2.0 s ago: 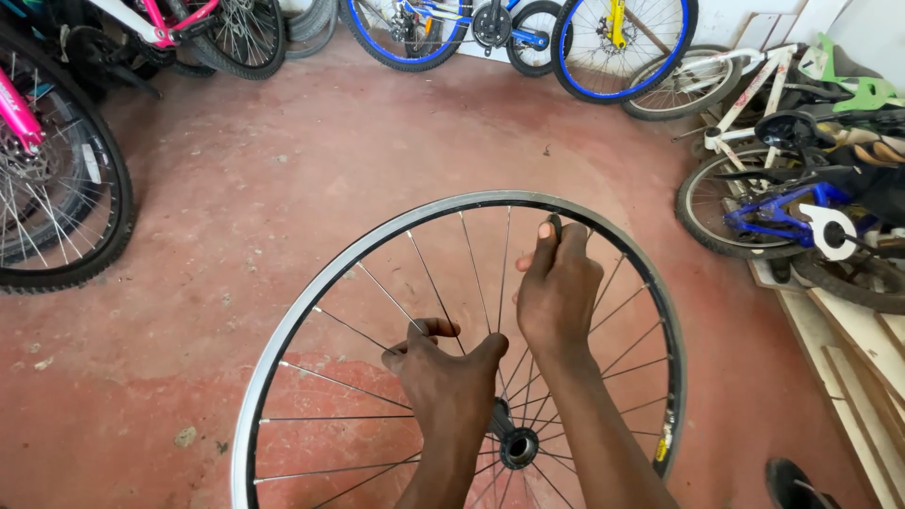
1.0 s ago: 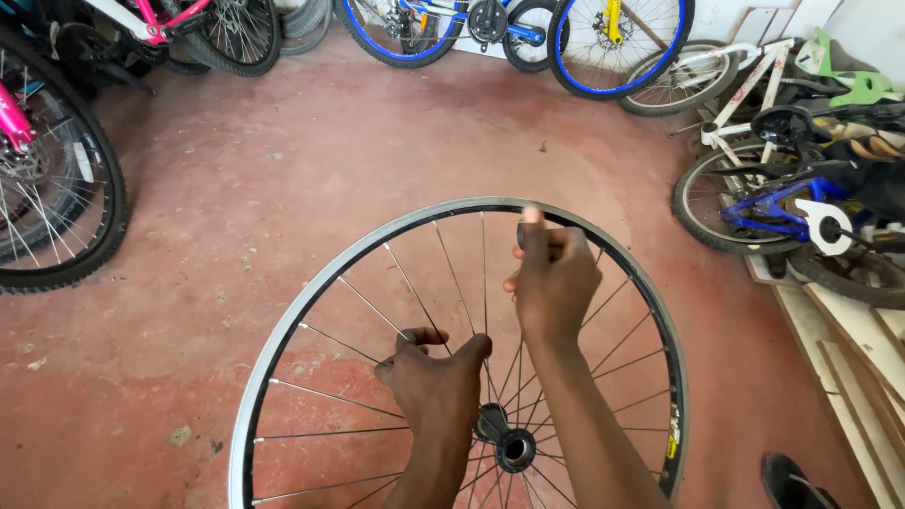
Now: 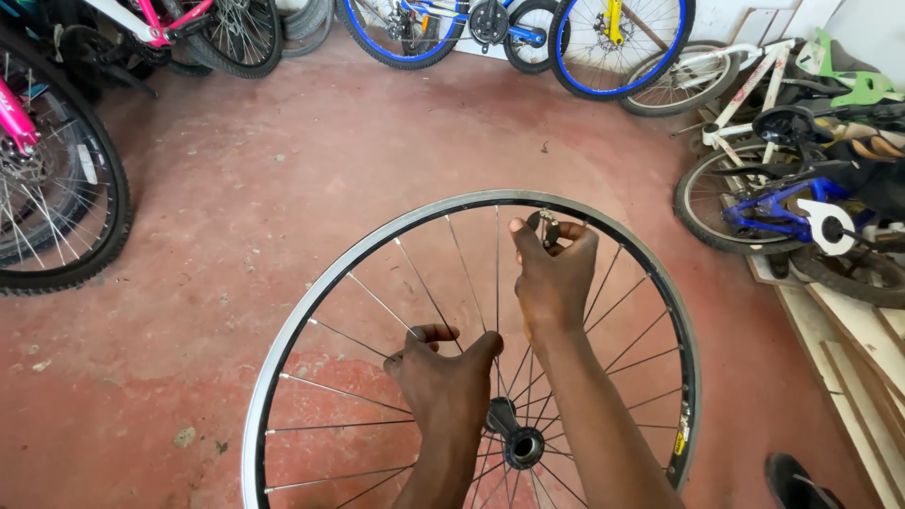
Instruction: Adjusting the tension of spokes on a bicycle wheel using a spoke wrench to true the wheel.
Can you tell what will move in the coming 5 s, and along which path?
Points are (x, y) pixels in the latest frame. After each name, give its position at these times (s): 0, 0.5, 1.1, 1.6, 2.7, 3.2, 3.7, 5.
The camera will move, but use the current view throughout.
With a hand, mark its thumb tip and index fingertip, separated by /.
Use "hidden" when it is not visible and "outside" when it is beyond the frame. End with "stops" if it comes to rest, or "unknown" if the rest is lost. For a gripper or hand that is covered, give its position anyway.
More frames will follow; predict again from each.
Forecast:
right hand: (520, 225)/(552, 228) (559, 227)/(528, 239) (564, 219)/(554, 238) (562, 222)/(538, 240) (557, 206)/(506, 230) (555, 216)/(554, 247) (550, 229)/(538, 255) (560, 225)/(542, 234)

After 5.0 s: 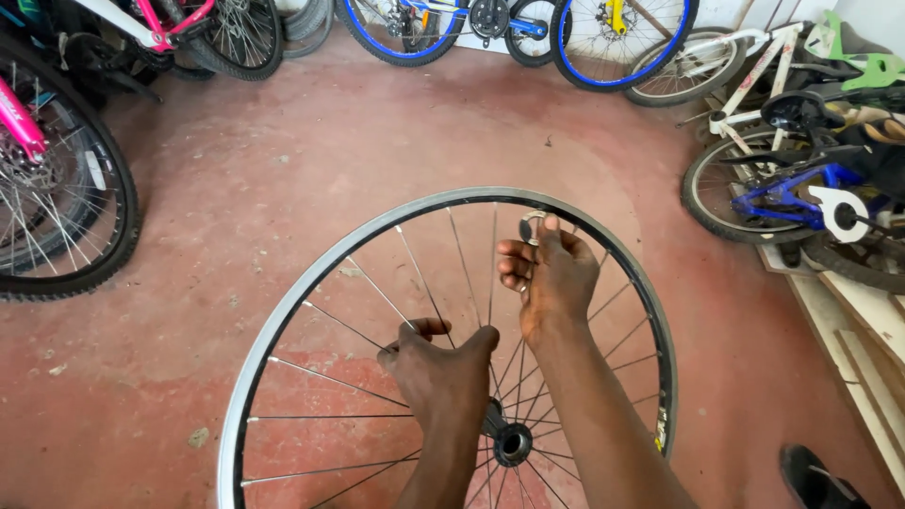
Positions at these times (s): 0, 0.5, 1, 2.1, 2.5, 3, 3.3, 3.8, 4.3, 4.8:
bicycle wheel without tire: (502, 431) (502, 436) (501, 434) (508, 431) (502, 431) (503, 422) (508, 420) (524, 418) (516, 427) (515, 433)
small round spoke wrench: (533, 229) (544, 236) (542, 233) (548, 229) (541, 235) (576, 229) (561, 229) (560, 218) (567, 234) (573, 237)
right hand: (559, 219)/(541, 229) (565, 225)/(560, 238) (562, 230)/(538, 237) (589, 218)/(546, 235) (561, 220)/(532, 239) (573, 233)/(556, 251) (562, 230)/(540, 229) (564, 225)/(541, 221) (587, 234)/(557, 229) (588, 239)/(567, 240)

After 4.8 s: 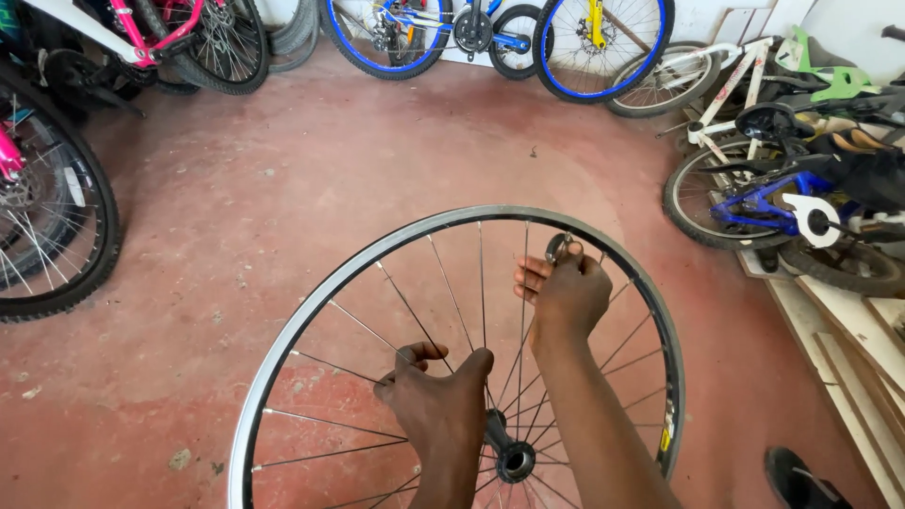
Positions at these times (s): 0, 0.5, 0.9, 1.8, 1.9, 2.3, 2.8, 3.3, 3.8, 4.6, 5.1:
bicycle wheel without tire: (503, 445) (507, 441) (494, 434) (493, 447) (490, 442) (496, 443) (488, 432) (499, 442) (500, 434) (489, 431) (496, 442)
small round spoke wrench: (559, 249) (556, 240) (551, 235) (550, 255) (546, 250) (551, 246) (554, 235) (550, 248) (540, 241) (543, 236) (545, 248)
right hand: (573, 251)/(553, 252) (546, 245)/(551, 270) (550, 242)/(525, 240) (567, 247)/(545, 253) (567, 246)/(546, 250) (536, 235)/(539, 256) (547, 237)/(522, 253) (570, 245)/(529, 241) (554, 251)/(546, 244) (551, 230)/(537, 247) (536, 246)/(518, 266)

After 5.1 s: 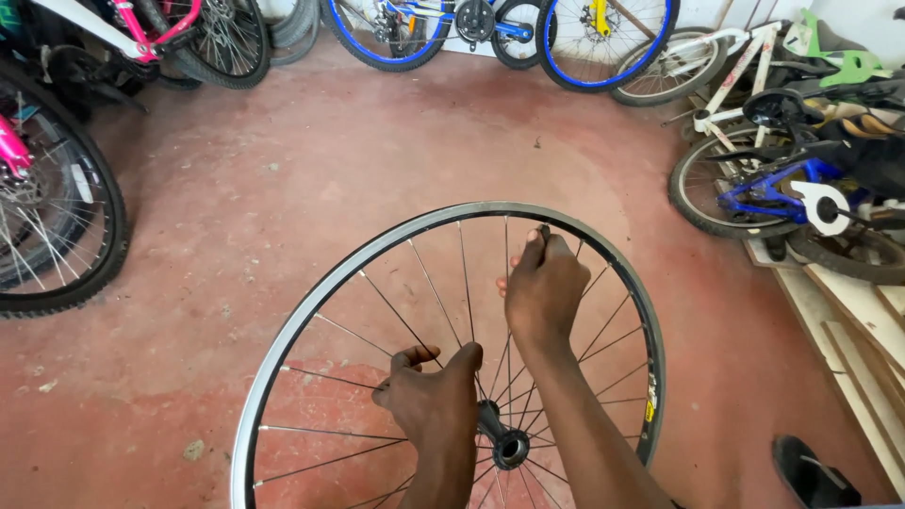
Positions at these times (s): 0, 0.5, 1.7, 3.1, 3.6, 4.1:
bicycle wheel without tire: (498, 433) (505, 439) (500, 440) (520, 441) (528, 438) (509, 438)
small round spoke wrench: (543, 236) (525, 236) (535, 242) (541, 237) (546, 226) (547, 231)
right hand: (534, 234)/(517, 256) (537, 231)/(513, 233) (519, 242)/(533, 255) (513, 238)/(533, 247) (530, 230)/(562, 235) (534, 233)/(521, 246)

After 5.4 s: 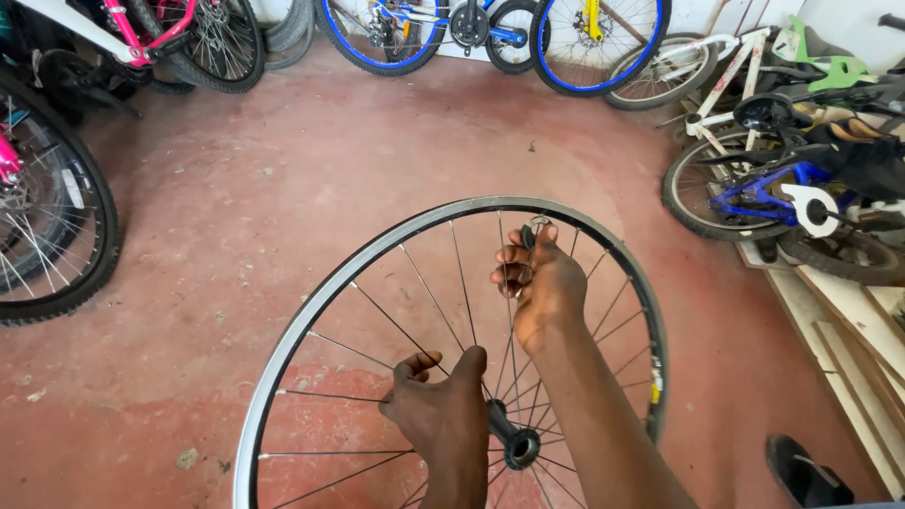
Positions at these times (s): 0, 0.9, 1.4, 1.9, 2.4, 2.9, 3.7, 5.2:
small round spoke wrench: (534, 232) (539, 238) (519, 236) (515, 232) (530, 235) (585, 233) (570, 241) (559, 235)
left hand: (475, 354)/(440, 360) (473, 355)/(436, 361) (464, 357)/(439, 371) (458, 357)/(439, 367) (462, 348)/(438, 359) (460, 347)/(434, 356) (461, 332)/(439, 360) (447, 352)/(442, 366)
right hand: (550, 231)/(514, 235) (530, 246)/(541, 257) (540, 229)/(509, 242) (537, 235)/(512, 237) (530, 245)/(518, 243) (589, 240)/(575, 242) (589, 243)/(566, 244) (576, 223)/(537, 257)

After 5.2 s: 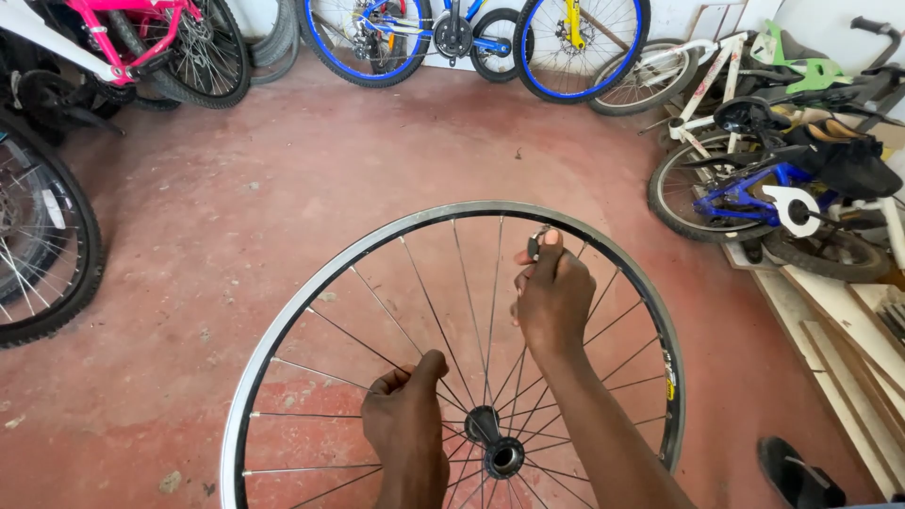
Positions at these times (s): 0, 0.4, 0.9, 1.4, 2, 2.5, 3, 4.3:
small round spoke wrench: (539, 243) (530, 237) (541, 253) (543, 244) (522, 235) (524, 234) (536, 243) (530, 246)
right hand: (555, 231)/(518, 266) (557, 224)/(513, 247) (552, 239)/(546, 258) (531, 247)/(523, 260) (550, 225)/(521, 237) (543, 230)/(513, 231) (515, 236)/(518, 255) (542, 235)/(541, 249)

